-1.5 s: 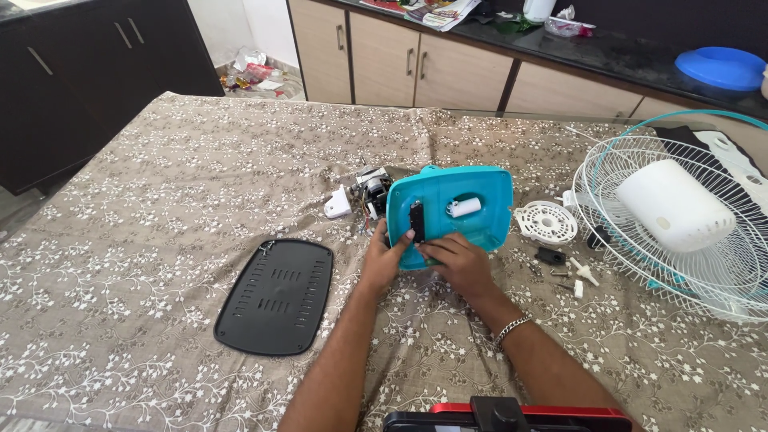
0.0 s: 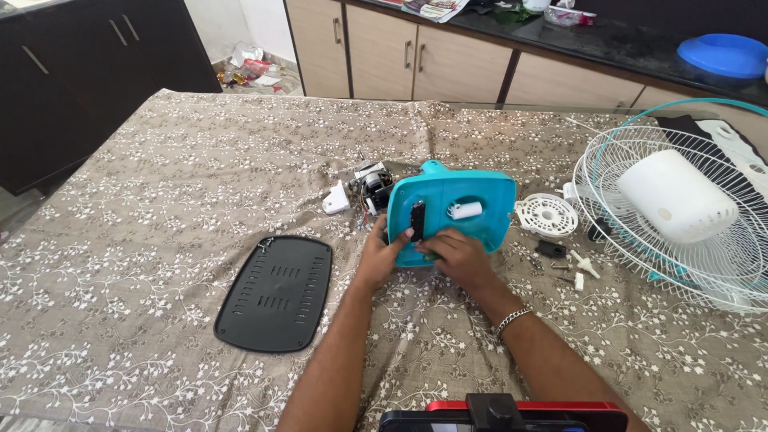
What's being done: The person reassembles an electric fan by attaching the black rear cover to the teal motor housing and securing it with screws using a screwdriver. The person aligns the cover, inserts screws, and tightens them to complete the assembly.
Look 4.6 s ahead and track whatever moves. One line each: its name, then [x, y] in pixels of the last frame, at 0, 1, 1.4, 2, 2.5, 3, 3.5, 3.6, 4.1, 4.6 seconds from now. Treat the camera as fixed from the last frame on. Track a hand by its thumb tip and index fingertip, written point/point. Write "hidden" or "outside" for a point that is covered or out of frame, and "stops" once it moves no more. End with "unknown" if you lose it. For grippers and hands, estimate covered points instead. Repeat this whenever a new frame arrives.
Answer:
teal fan base housing: [451, 217] [445, 201] stops
green screwdriver: hidden [458, 232] [446, 240] [447, 243] [439, 248] [430, 249] [416, 246] stops
left hand: [411, 231]/[405, 221] [410, 228]/[395, 207] stops
right hand: [427, 253]/[422, 244] [438, 234]/[439, 227] [429, 245]/[438, 232] [432, 243]/[436, 233] [421, 250]/[425, 240] [415, 245]/[423, 231] [411, 261]/[409, 251] [407, 267]/[406, 254] [413, 262]/[408, 253] [406, 271]/[404, 264]

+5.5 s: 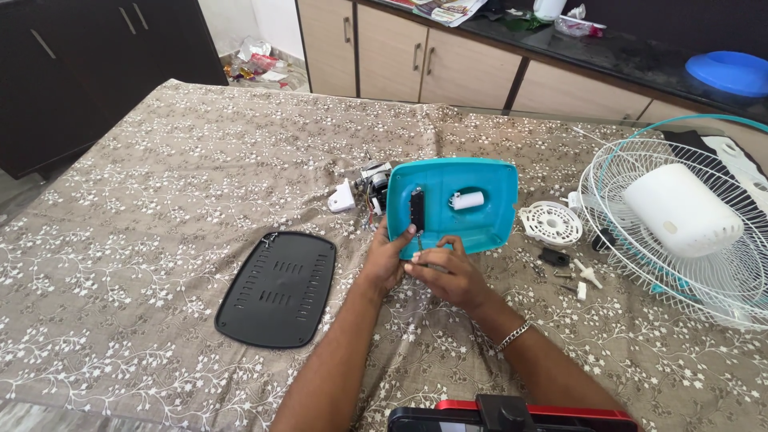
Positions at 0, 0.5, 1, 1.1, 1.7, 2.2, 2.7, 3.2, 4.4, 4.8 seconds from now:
teal fan base housing: [452, 208] [455, 210] [453, 209] [453, 208] [454, 218] [444, 222] [445, 223] [449, 224] [447, 224] [441, 226]
green screwdriver: [425, 257] [428, 259] [429, 259] [429, 254] [437, 255] [459, 249] [437, 257] [436, 261] [432, 267] [457, 243]
left hand: [412, 227]/[407, 212] [416, 231]/[408, 215] [414, 229]/[406, 211] [413, 229]/[404, 211] [414, 236]/[409, 219] [394, 222]/[392, 211] [401, 226]/[397, 217] [358, 194]/[349, 182] [225, 336]/[245, 276] [316, 205]/[308, 190]
right hand: [415, 274]/[408, 271] [424, 275]/[415, 272] [423, 271]/[424, 270] [425, 269]/[427, 265] [425, 264]/[442, 248] [444, 247]/[444, 233] [425, 260]/[423, 248] [422, 263]/[422, 252] [419, 272]/[421, 263] [440, 239]/[453, 237]

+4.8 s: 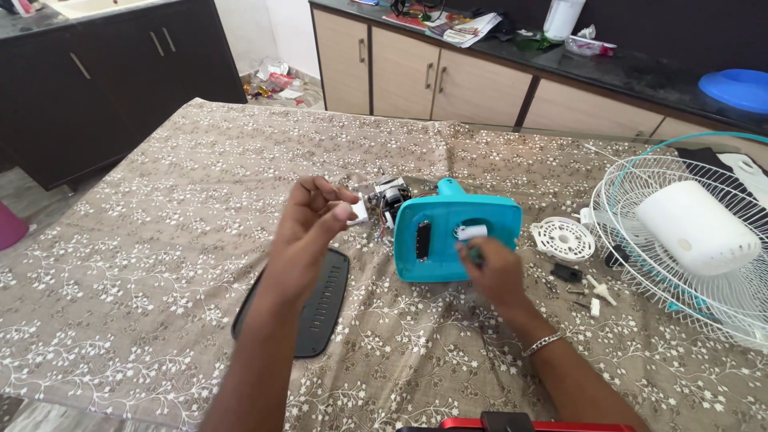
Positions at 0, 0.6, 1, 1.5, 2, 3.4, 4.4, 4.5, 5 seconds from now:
green screwdriver: [473, 253] [527, 243] [544, 244] [552, 277] hidden [569, 310] stops
bunch of small screws: [291, 247] [291, 247] hidden hidden hidden hidden [444, 291] stops
left hand: [341, 213]/[333, 198] [283, 258]/[266, 243] [301, 249]/[283, 242] [301, 245]/[296, 241] [300, 247]/[289, 243] [307, 256]/[304, 251] [326, 249]/[318, 241] [303, 248]/[286, 237] [293, 259]/[285, 258]
right hand: [456, 249]/[469, 248] [505, 238]/[510, 235] [554, 229]/[538, 226] [544, 285]/[543, 262] [519, 274]/[531, 268] [457, 257]/[433, 262] [455, 267]/[449, 277] stops

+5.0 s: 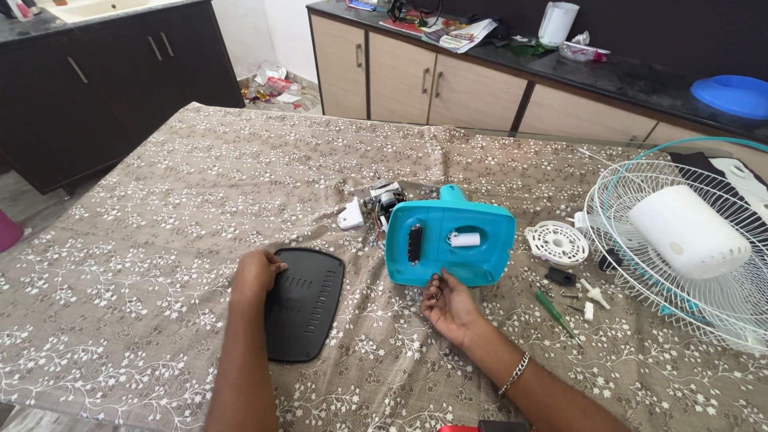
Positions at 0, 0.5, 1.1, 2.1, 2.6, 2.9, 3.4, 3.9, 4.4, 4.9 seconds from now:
black vented cover plate: [296, 304] [296, 304] [296, 304] [301, 302] [333, 258] [343, 288] [413, 263] [456, 252] [449, 249] [448, 253]
left hand: [285, 266]/[276, 265] [396, 274]/[394, 272] [382, 247]/[370, 234] [272, 252]/[269, 250] [286, 201]/[296, 212] [285, 214]/[307, 221] [334, 219]/[366, 224] [394, 251]/[386, 235] [387, 246]/[381, 234] [386, 245]/[380, 234]
right hand: [442, 271]/[437, 281] [447, 274]/[427, 278] [497, 272]/[499, 294] [517, 307]/[526, 299] [444, 304]/[440, 316] [417, 309]/[394, 321] [468, 273]/[467, 248] [505, 256]/[521, 239] [507, 257]/[514, 247] [506, 258]/[518, 248]

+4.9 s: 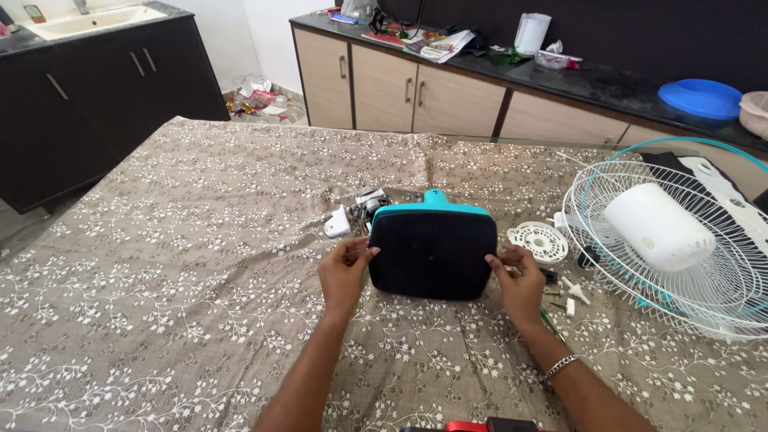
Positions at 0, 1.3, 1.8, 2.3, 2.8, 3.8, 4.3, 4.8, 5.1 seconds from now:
black vented cover plate: [432, 254] [449, 247] [439, 254] [437, 247] [438, 247] [432, 253] stops
left hand: [374, 251]/[367, 240] [381, 238]/[385, 227] [386, 245]/[378, 228] [381, 241]/[374, 230] [381, 242]/[386, 234] [391, 245]/[382, 241] [416, 264]/[382, 240] stops
right hand: [491, 260]/[502, 249] [506, 263]/[512, 243] [503, 260]/[505, 247] [500, 262]/[500, 248] [497, 252]/[502, 243] [474, 245]/[482, 238] [493, 239]/[487, 234] [519, 303]/[527, 305] [525, 312]/[530, 309]

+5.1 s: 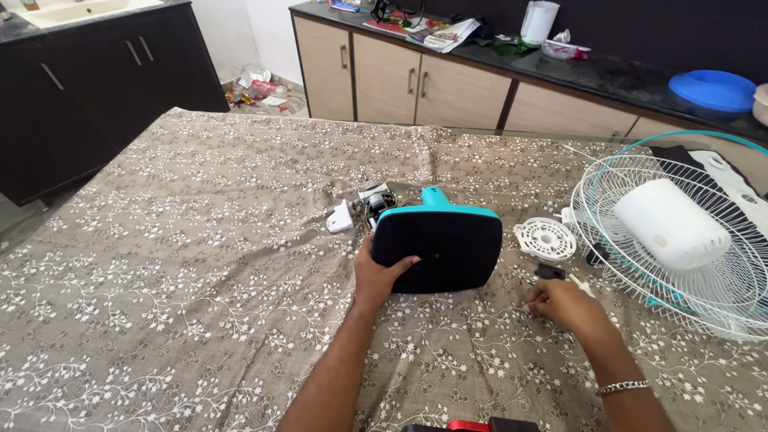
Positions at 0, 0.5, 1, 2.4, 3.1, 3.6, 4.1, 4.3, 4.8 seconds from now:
teal fan base housing: [437, 228] [435, 228] [434, 228] [429, 222] [428, 219] [424, 218] stops
green screwdriver: [545, 309] [545, 309] [545, 309] [545, 309] [545, 309] [545, 309] [535, 301] [534, 297] [538, 242]
left hand: [416, 258]/[385, 235] [415, 258]/[385, 236] [413, 258]/[383, 236] [490, 232]/[478, 210] [489, 226]/[486, 205] [486, 238]/[503, 207] [492, 230]/[488, 216] [492, 223]/[489, 216] [489, 224]/[484, 210]
right hand: [529, 309]/[533, 306] [528, 311]/[528, 307] [526, 277]/[525, 275] [504, 226]/[499, 223] [494, 223]/[500, 221] [528, 297]/[540, 296] [534, 311]/[545, 304] [537, 308]/[539, 304] [527, 249]/[533, 238]

